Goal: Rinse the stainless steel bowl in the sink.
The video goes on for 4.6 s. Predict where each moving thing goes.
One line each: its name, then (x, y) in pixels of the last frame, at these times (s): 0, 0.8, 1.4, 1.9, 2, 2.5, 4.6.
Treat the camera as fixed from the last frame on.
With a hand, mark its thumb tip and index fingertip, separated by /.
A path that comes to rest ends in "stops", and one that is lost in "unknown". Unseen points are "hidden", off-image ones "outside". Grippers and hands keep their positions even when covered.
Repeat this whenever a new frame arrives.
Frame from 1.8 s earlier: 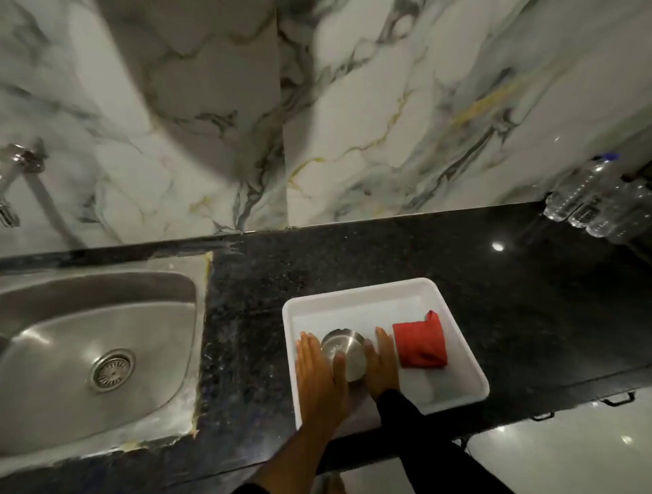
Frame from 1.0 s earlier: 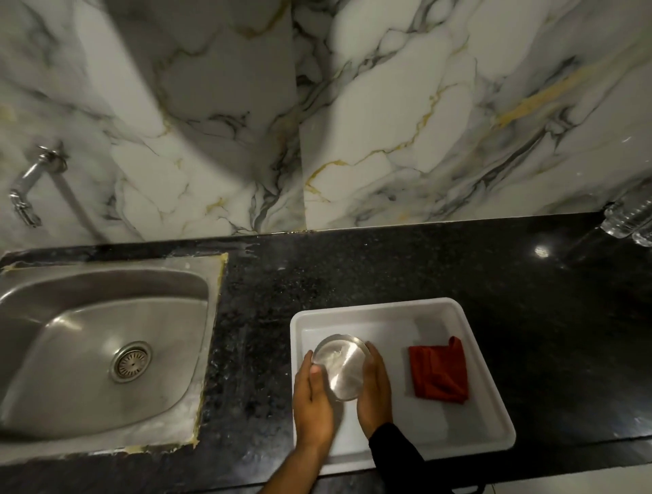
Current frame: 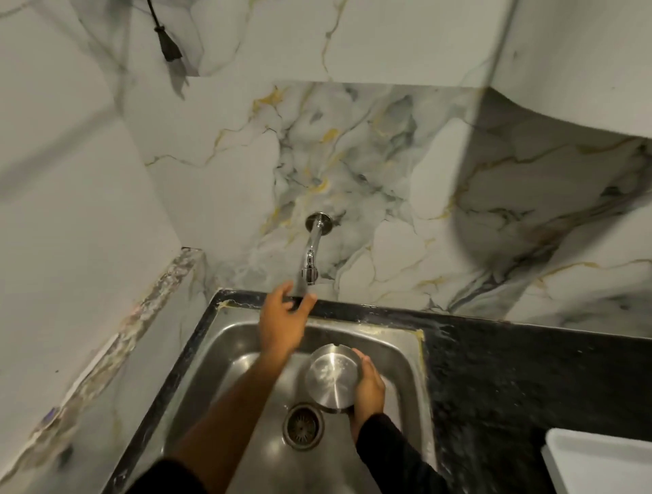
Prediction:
stainless steel bowl: (334, 377) (313, 335) (310, 332) (313, 339) (311, 344) (310, 345) outside
left hand: (315, 296)/(295, 286) (316, 277)/(316, 275) stops
right hand: (360, 360)/(345, 355) (332, 321)/(325, 321) (333, 321)/(325, 318) (336, 330)/(329, 326) (334, 335)/(327, 331) (335, 337)/(328, 330) outside/(609, 480)

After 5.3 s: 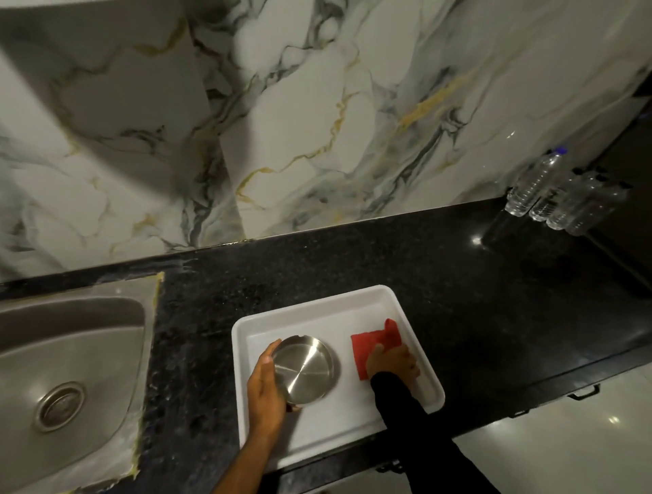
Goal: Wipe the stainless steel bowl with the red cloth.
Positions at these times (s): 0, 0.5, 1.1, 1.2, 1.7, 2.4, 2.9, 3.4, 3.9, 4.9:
stainless steel bowl: (252, 365) (277, 360) (20, 376) outside outside outside outside outside outside outside
red cloth: (358, 357) (367, 354) outside outside outside outside outside outside outside outside

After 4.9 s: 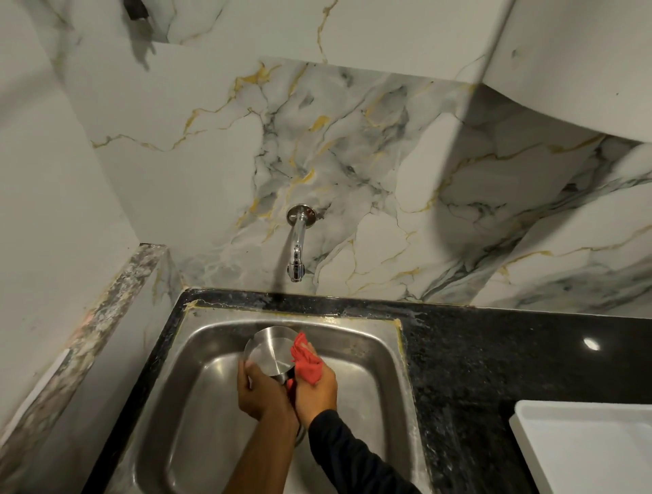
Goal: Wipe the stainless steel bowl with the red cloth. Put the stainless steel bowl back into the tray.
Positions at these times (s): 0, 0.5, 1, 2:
stainless steel bowl: (273, 355) (298, 370) (513, 462) outside
red cloth: (306, 360) (355, 429) outside outside
left hand: (251, 365)/(248, 359) (283, 380)/(276, 369) (488, 453)/(473, 434) (605, 485)/(595, 479)
right hand: (300, 369)/(299, 348) (359, 431)/(353, 411) outside (641, 484)/(639, 485)

